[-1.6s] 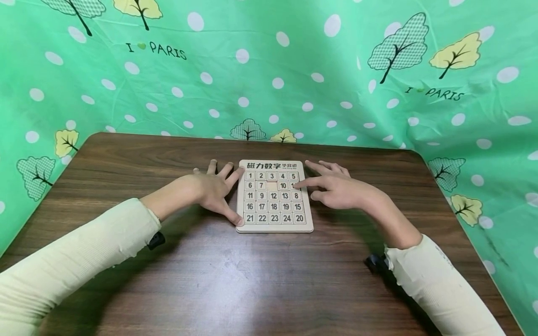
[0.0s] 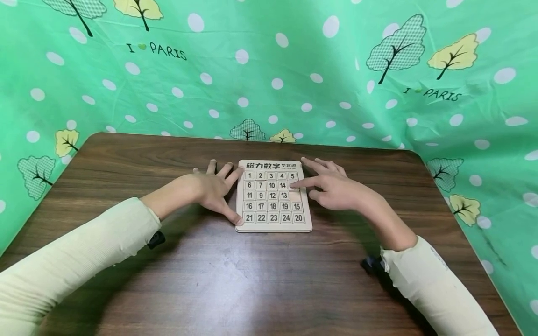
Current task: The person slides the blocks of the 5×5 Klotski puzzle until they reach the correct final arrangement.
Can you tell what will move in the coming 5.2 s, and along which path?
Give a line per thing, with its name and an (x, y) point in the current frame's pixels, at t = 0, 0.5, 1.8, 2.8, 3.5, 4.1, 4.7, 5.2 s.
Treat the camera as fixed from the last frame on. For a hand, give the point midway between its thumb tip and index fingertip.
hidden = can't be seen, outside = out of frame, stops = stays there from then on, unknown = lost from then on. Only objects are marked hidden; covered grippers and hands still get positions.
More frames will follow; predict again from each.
number 14 tile: (282, 186) (282, 186) (284, 196) (284, 195) (284, 195) (285, 195) (295, 195) (295, 195)
number 8 tile: (294, 186) (294, 186) (294, 186) (283, 186) stops
number 13 tile: (284, 195) (289, 196) hidden (295, 195) (294, 186) stops
right hand: (310, 190) (308, 198) (303, 202) (302, 194) (311, 190) (304, 199) (305, 198) (299, 201)

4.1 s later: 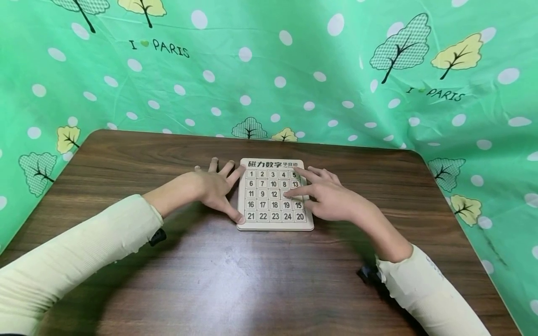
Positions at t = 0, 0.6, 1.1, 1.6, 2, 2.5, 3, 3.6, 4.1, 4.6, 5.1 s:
number 10 tile: (273, 184) (273, 184) (273, 184) (274, 184) (274, 193) (274, 194) (274, 194) (274, 194) (274, 194) (275, 194) (286, 195)
number 8 tile: (285, 184) (285, 184) (285, 184) (285, 184) (285, 184) (284, 184) (282, 184) (274, 184) stops
number 12 tile: (274, 194) (274, 194) (282, 194) (286, 195) (286, 195) (286, 195) (286, 195) (286, 195) (284, 186) stops
right hand: (305, 198) (307, 197) (301, 200) (298, 193) (294, 198) (303, 192) (302, 189) (300, 195) (304, 188) (295, 198) (304, 196)

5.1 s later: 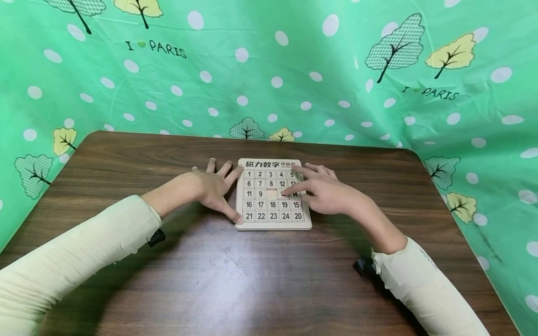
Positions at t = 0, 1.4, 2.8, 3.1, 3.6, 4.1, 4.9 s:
number 7 tile: (260, 184) (260, 184) (260, 184) (260, 184) (260, 184) (249, 184) (249, 183)
number 9 tile: (261, 194) (272, 194) stops
right hand: (302, 196) (287, 196) (266, 195) (266, 203) (277, 192) (268, 191) (277, 192)

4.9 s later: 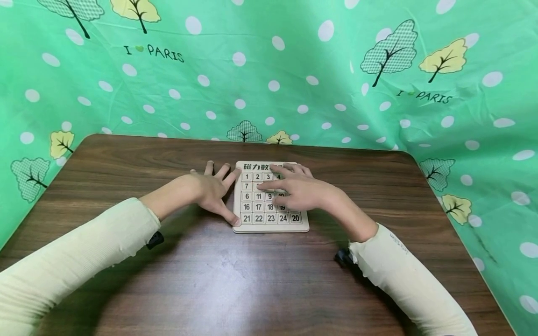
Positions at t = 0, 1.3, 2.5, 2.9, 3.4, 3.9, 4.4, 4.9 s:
number 14 tile: hidden hidden (292, 196) (290, 196) (280, 196) stops
right hand: (275, 194) (288, 193) (299, 198) (301, 199) (302, 191) (306, 200) (297, 192) (306, 191)

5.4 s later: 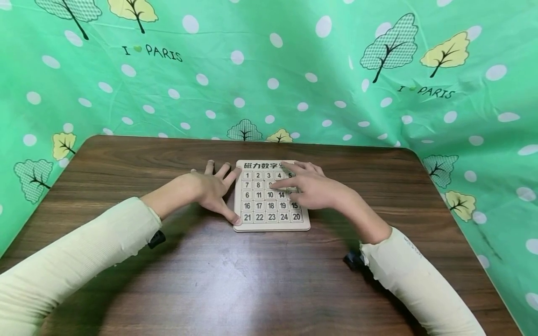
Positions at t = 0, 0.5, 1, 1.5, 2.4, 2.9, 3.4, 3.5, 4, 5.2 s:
number 7 tile: (247, 185) (247, 185) (247, 185) (247, 185) (259, 186) stops
number 8 tile: (258, 185) (258, 185) (259, 185) (270, 185) hidden hidden hidden hidden (270, 184) (270, 184)
number 6 tile: (247, 195) (247, 195) (247, 195) (247, 195) (247, 195) (248, 193) (248, 185) stops
right hand: (291, 191) (300, 188) (282, 189) (287, 188) (273, 193) (260, 204) (261, 197) (264, 199) (288, 209) (261, 216)

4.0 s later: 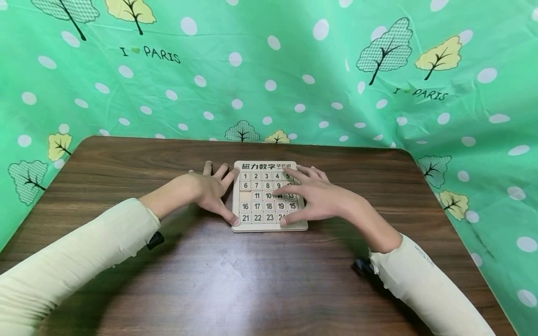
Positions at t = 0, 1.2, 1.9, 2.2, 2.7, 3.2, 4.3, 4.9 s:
number 16 tile: (245, 206) (246, 201) (246, 194) stops
number 17 tile: (257, 206) (257, 206) (257, 206) (247, 207) stops
number 18 tile: (269, 206) (269, 206) (269, 206) (269, 206) (269, 207) (262, 207) (258, 202) (258, 202)
number 19 tile: (281, 206) (281, 206) (281, 206) (281, 206) (281, 206) hidden (281, 203) (269, 202)
right hand: (286, 210) (259, 217) (269, 223) (261, 224) (277, 222) (274, 226) (293, 219) (294, 215)

